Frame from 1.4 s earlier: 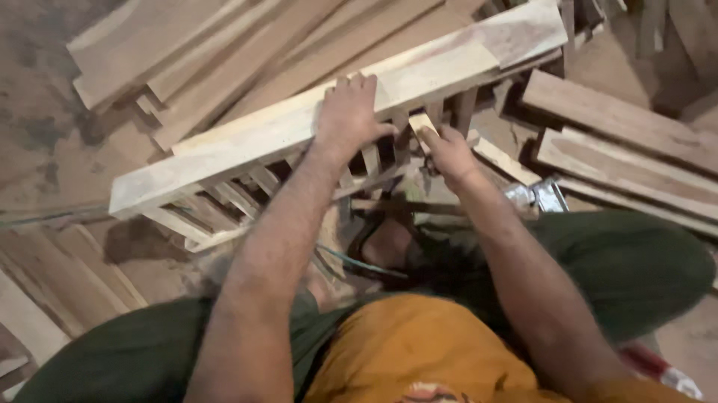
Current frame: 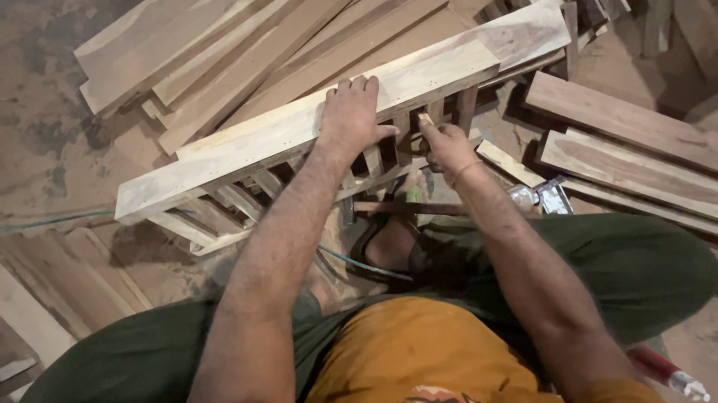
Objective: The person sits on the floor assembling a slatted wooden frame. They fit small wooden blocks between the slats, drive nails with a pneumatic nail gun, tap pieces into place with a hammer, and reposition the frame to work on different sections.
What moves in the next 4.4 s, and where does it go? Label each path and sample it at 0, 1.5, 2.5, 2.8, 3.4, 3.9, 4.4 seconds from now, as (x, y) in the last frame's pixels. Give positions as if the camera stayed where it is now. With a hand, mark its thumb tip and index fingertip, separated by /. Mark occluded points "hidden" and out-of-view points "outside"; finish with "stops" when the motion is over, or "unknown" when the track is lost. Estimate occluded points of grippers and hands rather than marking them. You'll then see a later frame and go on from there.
small wooden block: (427, 124) (419, 121) (420, 121) (421, 124) (422, 123) (421, 120) (419, 146)
left hand: (396, 135)/(369, 79) (396, 133)/(367, 79) (410, 126)/(381, 80) (409, 132)/(380, 83) (400, 128)/(388, 76) (410, 126)/(389, 71) (418, 119)/(385, 76)
right hand: (423, 115)/(423, 133) (415, 111)/(415, 130) (419, 115)/(409, 132) (418, 113)/(406, 132) (414, 110)/(416, 134) (422, 109)/(411, 123) (416, 130)/(411, 150)

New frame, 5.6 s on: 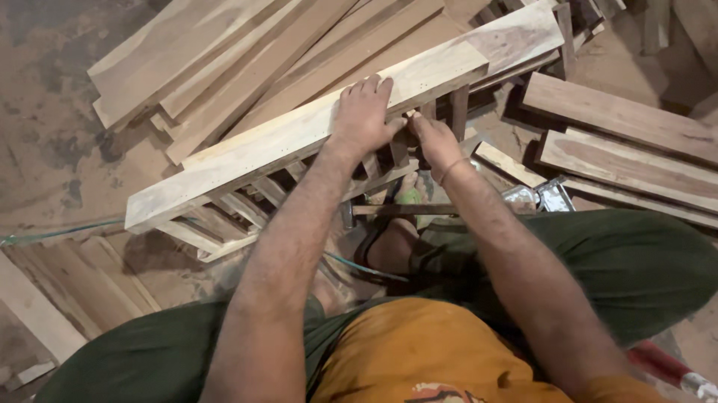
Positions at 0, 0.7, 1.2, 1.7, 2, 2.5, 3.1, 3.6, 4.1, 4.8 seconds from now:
small wooden block: (414, 119) (419, 126) (412, 119) (413, 118) (418, 122) (419, 125) (414, 117) (422, 133) (420, 123) (412, 117)
left hand: (401, 125)/(387, 78) (405, 141)/(387, 81) (394, 129)/(389, 84) (403, 128)/(389, 81) (412, 131)/(388, 83) (409, 136)/(389, 84) (400, 128)/(389, 80) (411, 125)/(385, 86) (408, 135)/(388, 81) (400, 128)/(389, 80)
right hand: (411, 107)/(396, 119) (421, 117)/(406, 136) (406, 107)/(400, 129) (412, 104)/(401, 119) (424, 107)/(409, 125) (422, 103)/(406, 125) (410, 101)/(398, 115) (418, 117)/(411, 136) (423, 103)/(408, 125) (412, 99)/(400, 119)

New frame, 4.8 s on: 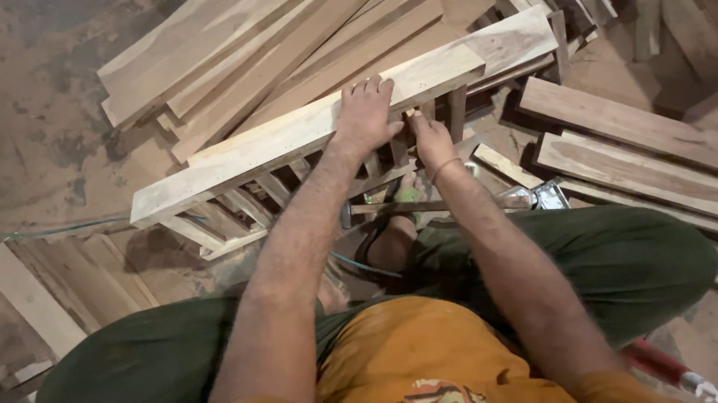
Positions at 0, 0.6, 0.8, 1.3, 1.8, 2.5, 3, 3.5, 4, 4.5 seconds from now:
small wooden block: (412, 116) (418, 131) (417, 125) (416, 122) (413, 118) (417, 124) (409, 116) (413, 117) (420, 128) (411, 118)
right hand: (412, 98)/(399, 118) (419, 118)/(404, 141) (422, 111)/(407, 125) (412, 107)/(402, 126) (416, 102)/(402, 119) (422, 104)/(405, 122) (404, 97)/(406, 117) (413, 97)/(401, 119) (423, 113)/(409, 130) (406, 102)/(401, 121)

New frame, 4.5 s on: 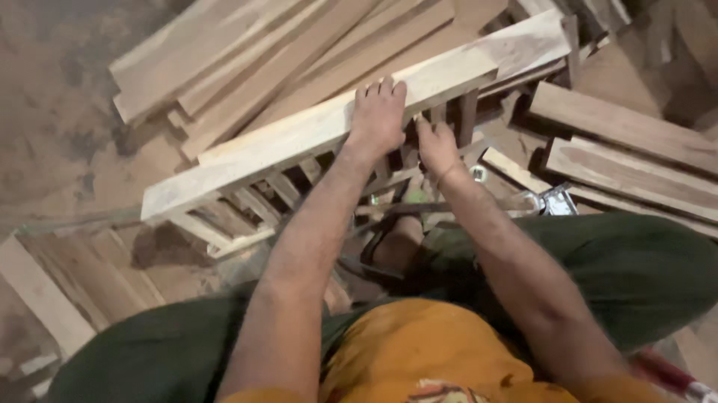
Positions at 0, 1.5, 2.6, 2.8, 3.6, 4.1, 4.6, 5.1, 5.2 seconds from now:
small wooden block: (420, 121) (423, 115) (427, 128) (418, 123) (426, 150) (451, 117) hidden hidden hidden
left hand: (400, 132)/(401, 87) (402, 130)/(400, 87) (411, 138)/(399, 92) (400, 133)/(397, 95) (422, 130)/(400, 91) (386, 91)/(372, 77) (174, 143)/(156, 128) (196, 214)/(185, 213) (222, 218)/(215, 231)
right hand: (416, 104)/(409, 123) (417, 94)/(411, 114) (430, 111)/(416, 130) (416, 105)/(414, 124) (430, 129)/(416, 149) (458, 112)/(450, 117) (496, 97)/(505, 96) (459, 123)/(469, 108) (460, 123)/(479, 112)

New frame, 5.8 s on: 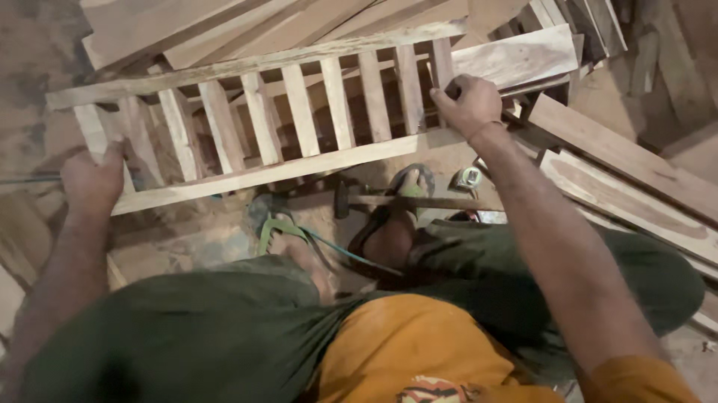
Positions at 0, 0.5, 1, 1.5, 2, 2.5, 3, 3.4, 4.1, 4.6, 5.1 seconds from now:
long-handled hammer: (421, 201) (421, 201) (423, 206) (455, 192) (522, 107) (520, 101) (513, 81) (522, 88) (525, 109) (535, 110) (532, 111)
left hand: (122, 136)/(116, 149) (123, 153)/(98, 153) (232, 102)/(195, 37) (394, 161)/(383, 82) (391, 156)/(402, 88) (394, 160)/(396, 95) (393, 158)/(398, 94) (393, 160)/(396, 95) (388, 159)/(399, 91) stops
right hand: (433, 92)/(452, 94) (428, 98)/(446, 93) (411, 206)/(411, 187) (401, 204)/(399, 195) (478, 98)/(480, 105) (453, 94)/(461, 97) (457, 79)/(461, 85) (452, 78)/(465, 82) (466, 124)/(467, 108) (464, 141)/(464, 120) (477, 105)/(488, 94)

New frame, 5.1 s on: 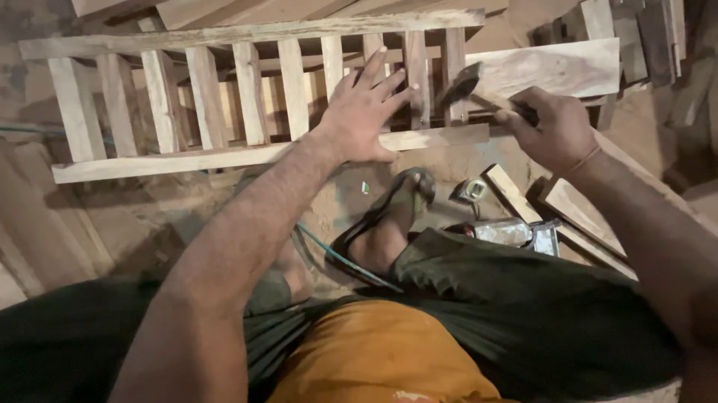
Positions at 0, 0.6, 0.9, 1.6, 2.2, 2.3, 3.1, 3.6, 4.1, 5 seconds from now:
long-handled hammer: (561, 134) (562, 109) (561, 149) (560, 143) (569, 128) (563, 132) (548, 153) (559, 146) (563, 136) (551, 162)
right hand: (499, 117)/(515, 105) (492, 95)/(493, 90) (467, 171)/(465, 152) (487, 164)/(488, 157) (508, 108)/(522, 87) (497, 110)/(507, 92) (465, 175)/(463, 158) (473, 172)/(471, 155) (508, 104)/(521, 93) (460, 186)/(458, 175)

